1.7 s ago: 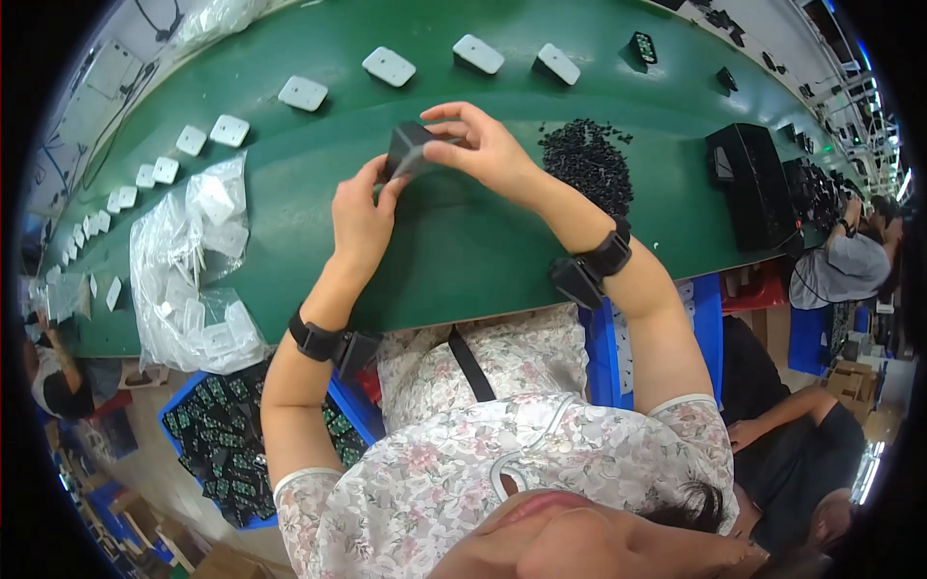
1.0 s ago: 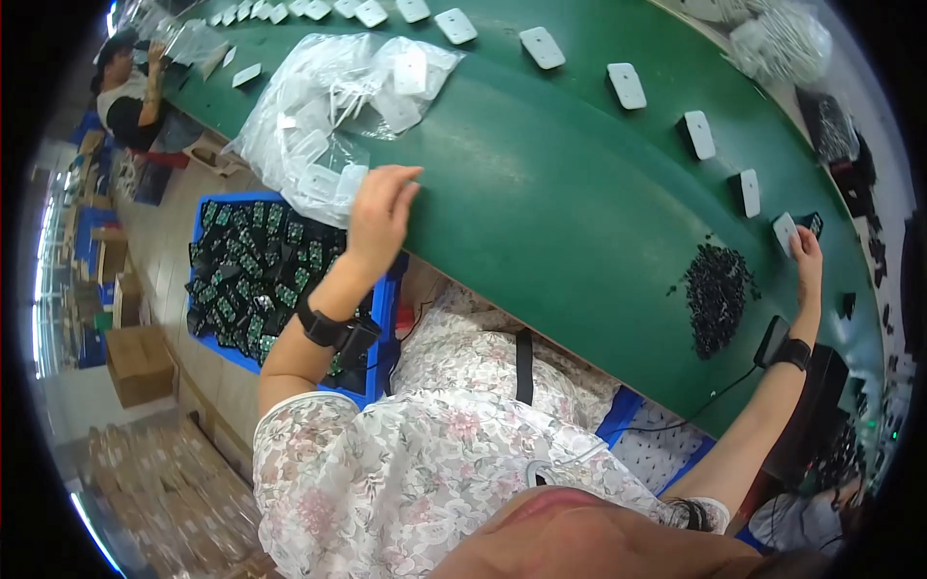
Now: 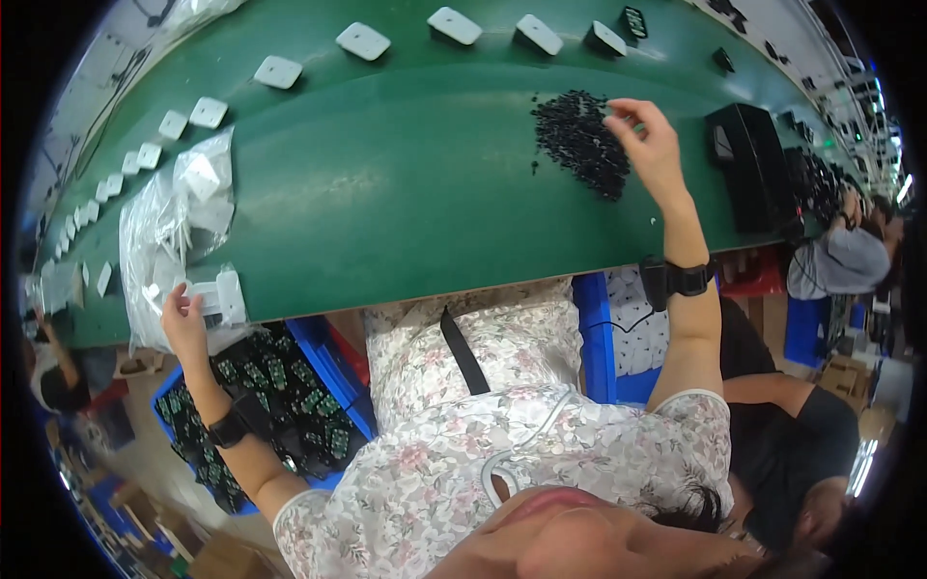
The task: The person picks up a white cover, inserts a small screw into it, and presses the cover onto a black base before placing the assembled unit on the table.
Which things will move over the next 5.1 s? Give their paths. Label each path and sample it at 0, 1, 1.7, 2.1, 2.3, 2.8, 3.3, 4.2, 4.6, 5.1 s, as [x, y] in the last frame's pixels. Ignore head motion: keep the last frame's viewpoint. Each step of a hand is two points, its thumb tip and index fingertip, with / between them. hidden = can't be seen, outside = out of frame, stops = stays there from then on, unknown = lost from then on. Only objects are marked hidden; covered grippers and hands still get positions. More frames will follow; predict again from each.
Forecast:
white plastic cover: [203, 298] [454, 149] [451, 129] [458, 123] [445, 118] [462, 136] [363, 163] [368, 166] [388, 174] [396, 159]
black base with circuit board: [720, 142] [720, 142] [720, 142] [720, 142] [720, 142] [720, 142] [669, 153] [524, 194] [453, 180] [364, 187]
small black screw: hidden [456, 116] [457, 139] [456, 141] [435, 143] [392, 150] [359, 157] [370, 164] [389, 170] [400, 155]
left hand: [195, 296]/[181, 283] [442, 140]/[439, 117] [440, 148]/[443, 125] [450, 146]/[450, 148] [438, 138]/[438, 139] [442, 148]/[444, 148] [347, 133]/[350, 131] [370, 184]/[361, 140] [370, 196]/[383, 151] [343, 215]/[364, 171]
right hand: [609, 120]/[613, 105] [469, 114]/[468, 108] [470, 142]/[478, 141] [466, 139]/[474, 139] [454, 142]/[469, 141] [459, 149]/[479, 135] [687, 123]/[712, 119] [501, 209]/[501, 182] [479, 196]/[470, 163] [403, 183]/[380, 162]

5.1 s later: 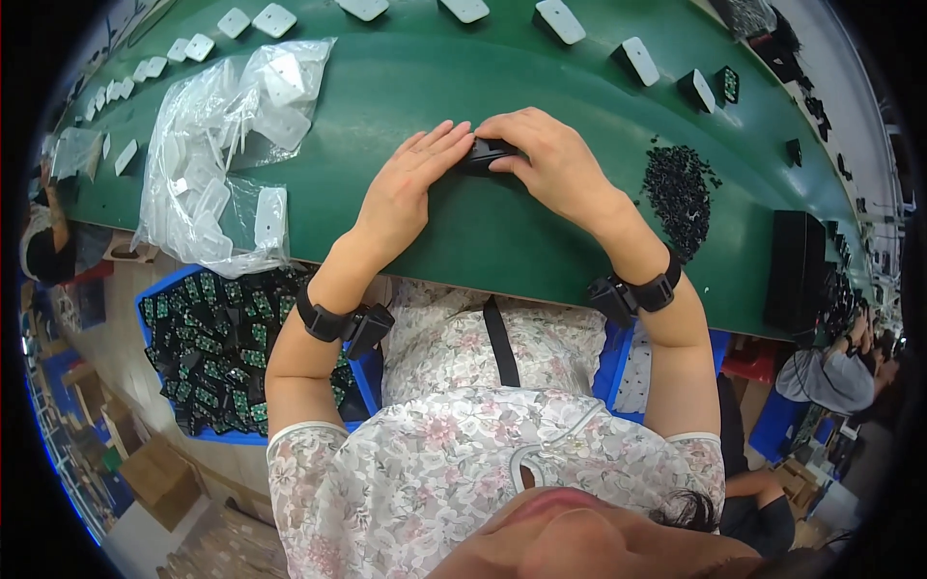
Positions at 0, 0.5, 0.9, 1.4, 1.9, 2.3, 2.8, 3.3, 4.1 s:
white plastic cover: [504, 134] [527, 123] [549, 113] [765, 149] [744, 135] stops
black base with circuit board: [487, 153] [494, 146] [542, 90] [756, 152] [744, 139] stops
small black screw: [509, 131] [530, 119] [548, 110] hidden hidden hidden hidden hidden hidden
white plastic cover: [271, 219] [271, 219] [271, 219] [271, 219] [268, 215] [270, 172] [562, 119] [573, 135] [582, 124]
left hand: [426, 170]/[468, 134] [462, 178]/[466, 130] [525, 145]/[523, 119] [350, 217]/[349, 196] [253, 245]/[263, 204] [253, 185]/[258, 155] [537, 103]/[552, 98] [546, 128]/[558, 120] [563, 148]/[580, 131]
right hand: [501, 160]/[488, 131] [496, 146]/[488, 109] [561, 121]/[561, 86] [766, 141]/[764, 127] [784, 143]/[784, 137] [692, 171]/[698, 158] [656, 175]/[665, 175] [601, 121]/[590, 108] [590, 141]/[598, 127]

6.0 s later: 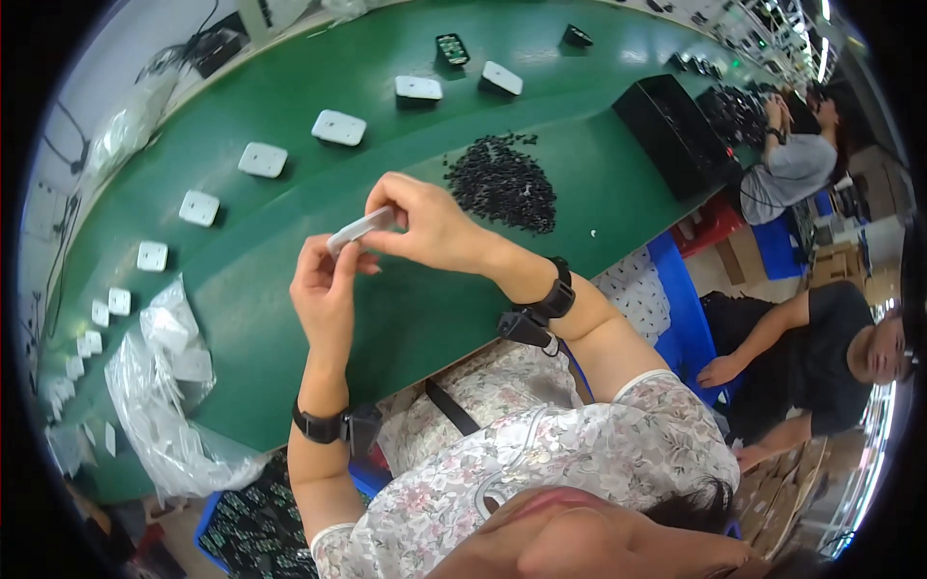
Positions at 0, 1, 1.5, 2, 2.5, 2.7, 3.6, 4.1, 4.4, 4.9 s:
white plastic cover: [361, 230] [316, 285] [322, 264] [329, 266] [335, 268] [338, 269] [498, 48] [402, 99] stops
black base with circuit board: [452, 51] [400, 64] [401, 279] [328, 271] [341, 271] [328, 253] [502, 55] [393, 125] stops
left hand: [353, 241]/[353, 238] [322, 272]/[287, 261] [314, 286]/[306, 247] [303, 305]/[304, 263] [321, 305]/[312, 267] [325, 283]/[307, 250] [225, 492]/[217, 483] [320, 497]/[307, 505] [328, 528]/[324, 543] [407, 488]/[364, 510]
right hand: [369, 236]/[378, 212] [398, 90]/[399, 62] [422, 286]/[400, 263] [345, 269]/[317, 254] [351, 271]/[320, 255] [335, 257]/[321, 217] [497, 43]/[493, 40] [267, 415]/[238, 413] [296, 455]/[283, 444] [358, 462]/[324, 442]

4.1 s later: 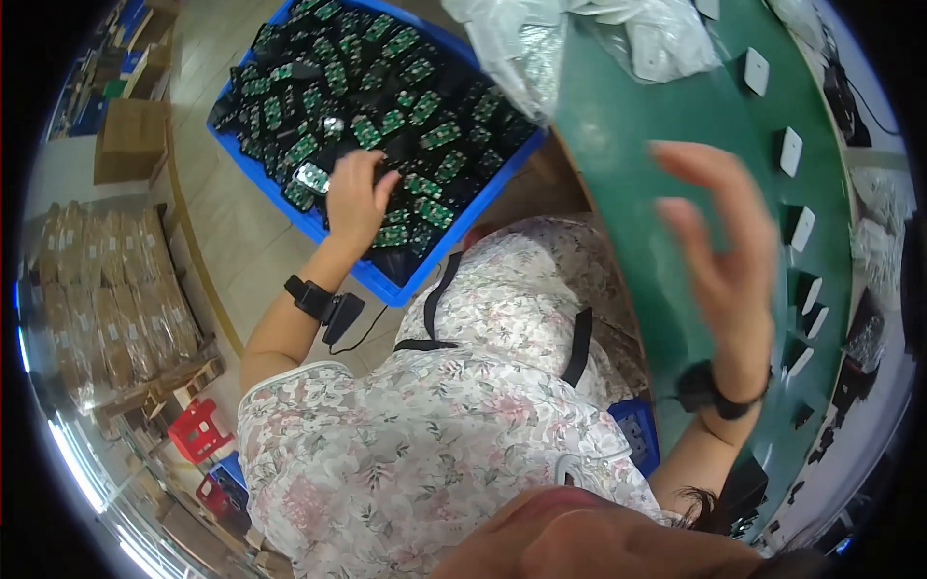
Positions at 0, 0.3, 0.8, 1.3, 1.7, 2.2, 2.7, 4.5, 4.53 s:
bunch of black bases: [410, 214] [410, 214] [410, 214] [410, 214] [421, 205] [431, 204] [439, 192] [396, 178] [397, 177]
left hand: [392, 169]/[376, 151] [332, 175]/[304, 169] [418, 280]/[376, 226] [442, 266]/[404, 206] [446, 226]/[391, 191] [460, 251]/[410, 197] [444, 215]/[402, 180] [380, 184]/[416, 173] [382, 184]/[416, 172]
right hand: [682, 199]/[685, 153] [481, 150]/[488, 130] [448, 217]/[459, 169] [457, 238]/[453, 173] [441, 222]/[445, 171] [435, 208]/[448, 174] [454, 170]/[468, 151] [407, 188]/[409, 140] [408, 189]/[410, 140]

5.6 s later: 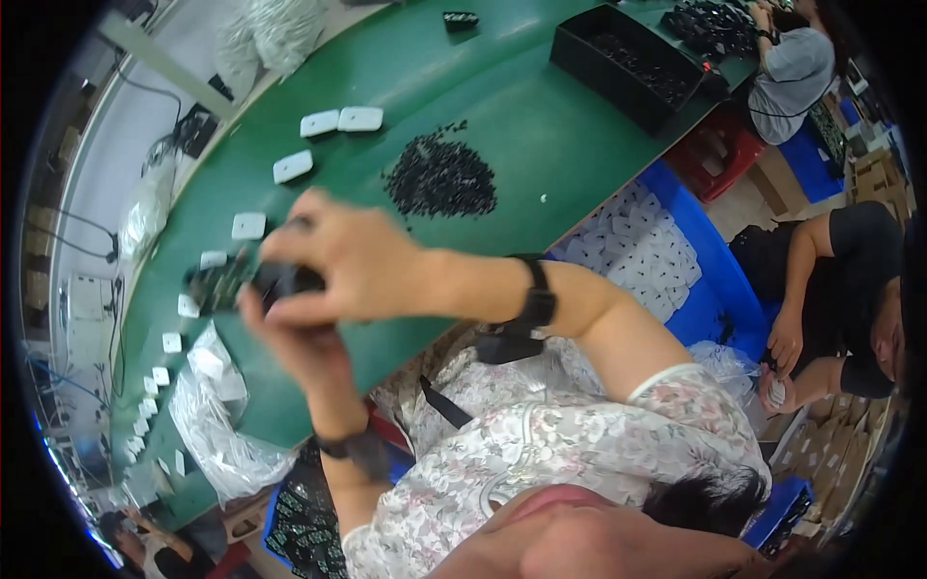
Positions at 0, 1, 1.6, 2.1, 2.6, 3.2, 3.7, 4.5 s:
bunch of black bases: [261, 279] [559, 110] stops
white plastic cover: hidden hidden hidden hidden hidden [336, 308] [343, 283] [356, 241]
left hand: [238, 289]/[269, 252] [531, 92]/[508, 52] [408, 256]/[400, 226] [242, 397]/[233, 394] [231, 403]/[224, 405] [335, 312]/[326, 310] [367, 231]/[359, 228] [362, 250]/[340, 233]
right hand: [287, 318]/[276, 255] [588, 79]/[589, 77] [464, 174]/[463, 159] [467, 138]/[463, 132] [444, 153]/[436, 151] [351, 238]/[345, 236] [367, 207]/[350, 188] [368, 224]/[366, 217]

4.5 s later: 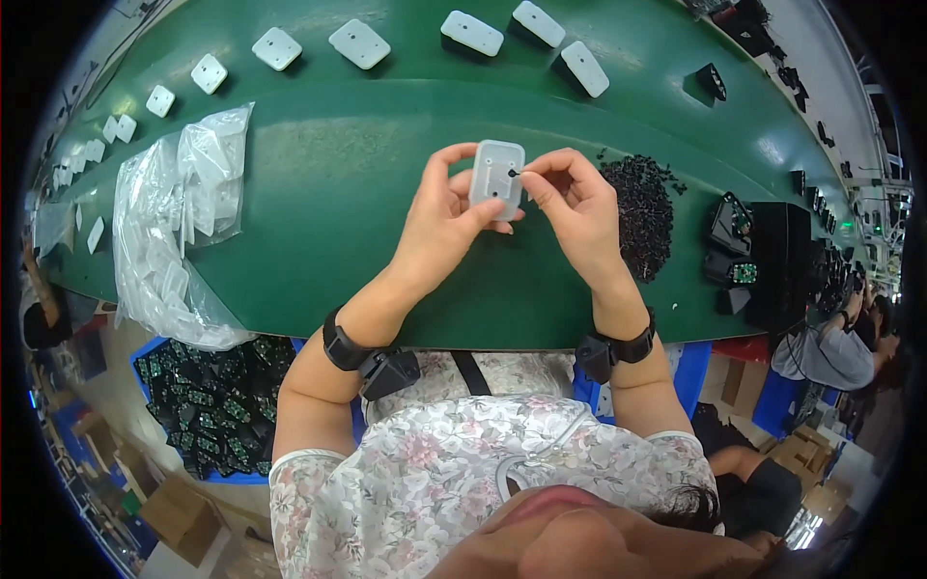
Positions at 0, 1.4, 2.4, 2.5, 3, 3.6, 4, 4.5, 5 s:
white plastic cover: [497, 179] [498, 170] [426, 173] [415, 177] [417, 169] [450, 195] [500, 146] [553, 97] [598, 60]
small black screw: [514, 172] hidden [421, 165] [411, 171] [416, 167] [458, 195] hidden hidden hidden
black base with circuit board: [708, 83] [708, 83] [708, 83] [708, 83] [628, 82] [509, 222] [443, 205] [454, 194] [584, 53]
left hand: [499, 196]/[483, 152] [490, 188]/[490, 190] [402, 146]/[412, 143] [393, 145]/[403, 138] [422, 172]/[397, 137] [419, 207]/[443, 158] [396, 211]/[439, 175] [425, 208]/[447, 169] [395, 187]/[376, 164]
right hand: [528, 178]/[530, 169] [506, 183]/[518, 186] [618, 59]/[637, 44] [675, 64]/[675, 40] [623, 77]/[630, 57] [526, 238]/[524, 201] [460, 212]/[452, 177] [472, 196]/[466, 156] [596, 68]/[600, 46]

